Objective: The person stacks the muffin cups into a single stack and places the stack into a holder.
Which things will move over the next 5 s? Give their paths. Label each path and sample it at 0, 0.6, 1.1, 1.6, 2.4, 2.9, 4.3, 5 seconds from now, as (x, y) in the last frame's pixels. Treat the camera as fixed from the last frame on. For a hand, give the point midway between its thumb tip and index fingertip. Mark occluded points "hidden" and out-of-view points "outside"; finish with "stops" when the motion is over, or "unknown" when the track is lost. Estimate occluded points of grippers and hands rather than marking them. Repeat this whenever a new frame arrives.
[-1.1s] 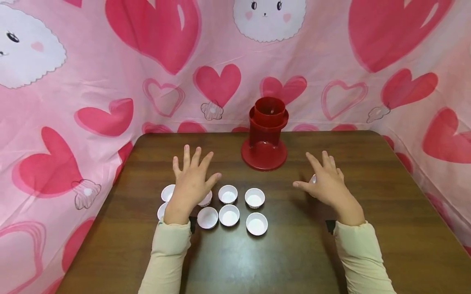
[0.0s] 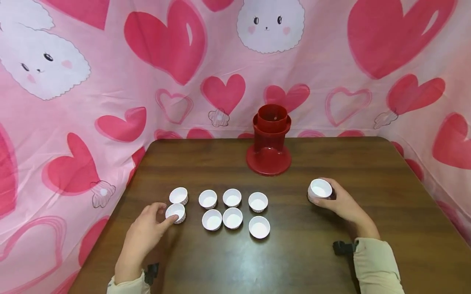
white muffin cup: (175, 214) (175, 214) (178, 215) (183, 217) (184, 210) (189, 204) (212, 188) (235, 185)
left hand: (170, 214) (176, 216) (177, 216) (184, 218) (185, 210) (189, 205) (212, 189) (236, 186)

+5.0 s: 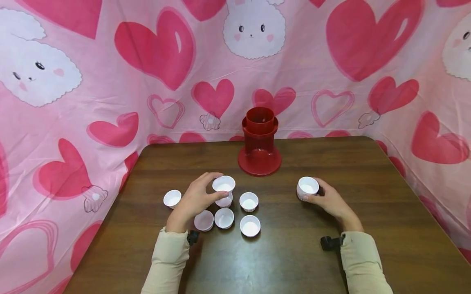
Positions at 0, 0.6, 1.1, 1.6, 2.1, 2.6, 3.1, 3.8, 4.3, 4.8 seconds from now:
white muffin cup: (224, 185) (246, 181) (272, 181) (297, 179) (303, 180) (307, 184) stops
left hand: (226, 186) (249, 182) (275, 182) (300, 182) (307, 182) (312, 187) (303, 194) (264, 200) (216, 196) (184, 193)

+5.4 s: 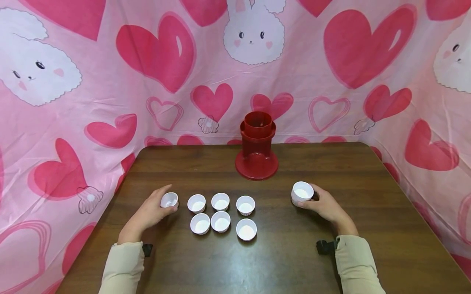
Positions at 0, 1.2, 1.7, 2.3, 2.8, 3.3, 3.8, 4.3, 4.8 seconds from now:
white muffin cup: (169, 201) (171, 201) (171, 199) (171, 193) (173, 191) (177, 187) (184, 178) (209, 176) (239, 178)
left hand: (172, 198) (171, 203) (172, 201) (171, 193) (173, 191) (177, 187) (186, 178) (211, 176) (243, 179)

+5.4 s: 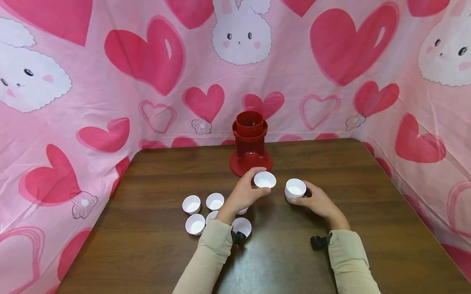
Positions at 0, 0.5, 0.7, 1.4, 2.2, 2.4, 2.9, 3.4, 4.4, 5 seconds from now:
white muffin cup: (264, 180) (276, 181) (278, 181) (291, 183) (295, 187) stops
left hand: (269, 181) (281, 181) (284, 181) (295, 183) (299, 187) (296, 190) (291, 218) (239, 223) (195, 224) (197, 226)

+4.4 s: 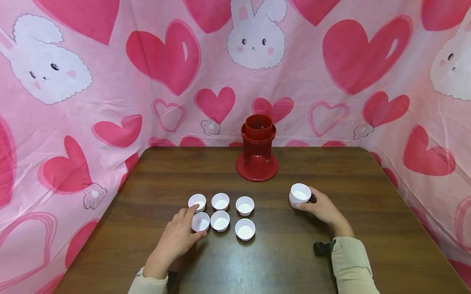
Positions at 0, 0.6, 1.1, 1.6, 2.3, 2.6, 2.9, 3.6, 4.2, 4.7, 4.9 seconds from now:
white muffin cup: (200, 222) (201, 223) (199, 224) (196, 222) (197, 218) (201, 212) (214, 202) (263, 191) (290, 188) (300, 187) (303, 189)
left hand: (201, 222) (202, 224) (201, 225) (198, 222) (199, 216) (202, 210) (216, 201) (267, 190) (294, 188) (305, 186) (309, 187)

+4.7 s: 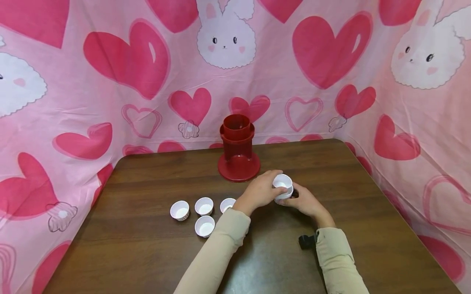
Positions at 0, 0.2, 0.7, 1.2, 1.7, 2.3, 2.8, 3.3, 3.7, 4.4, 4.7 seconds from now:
white muffin cup: (180, 211) (180, 211) (180, 211) (180, 211) (180, 211) (180, 211) (180, 211) (182, 211) (183, 211) (182, 203) (187, 200)
left hand: (286, 182) (289, 183) (287, 190) (278, 200) (259, 219) (187, 209) (182, 211) (183, 212) (183, 211) (183, 205) (188, 200)

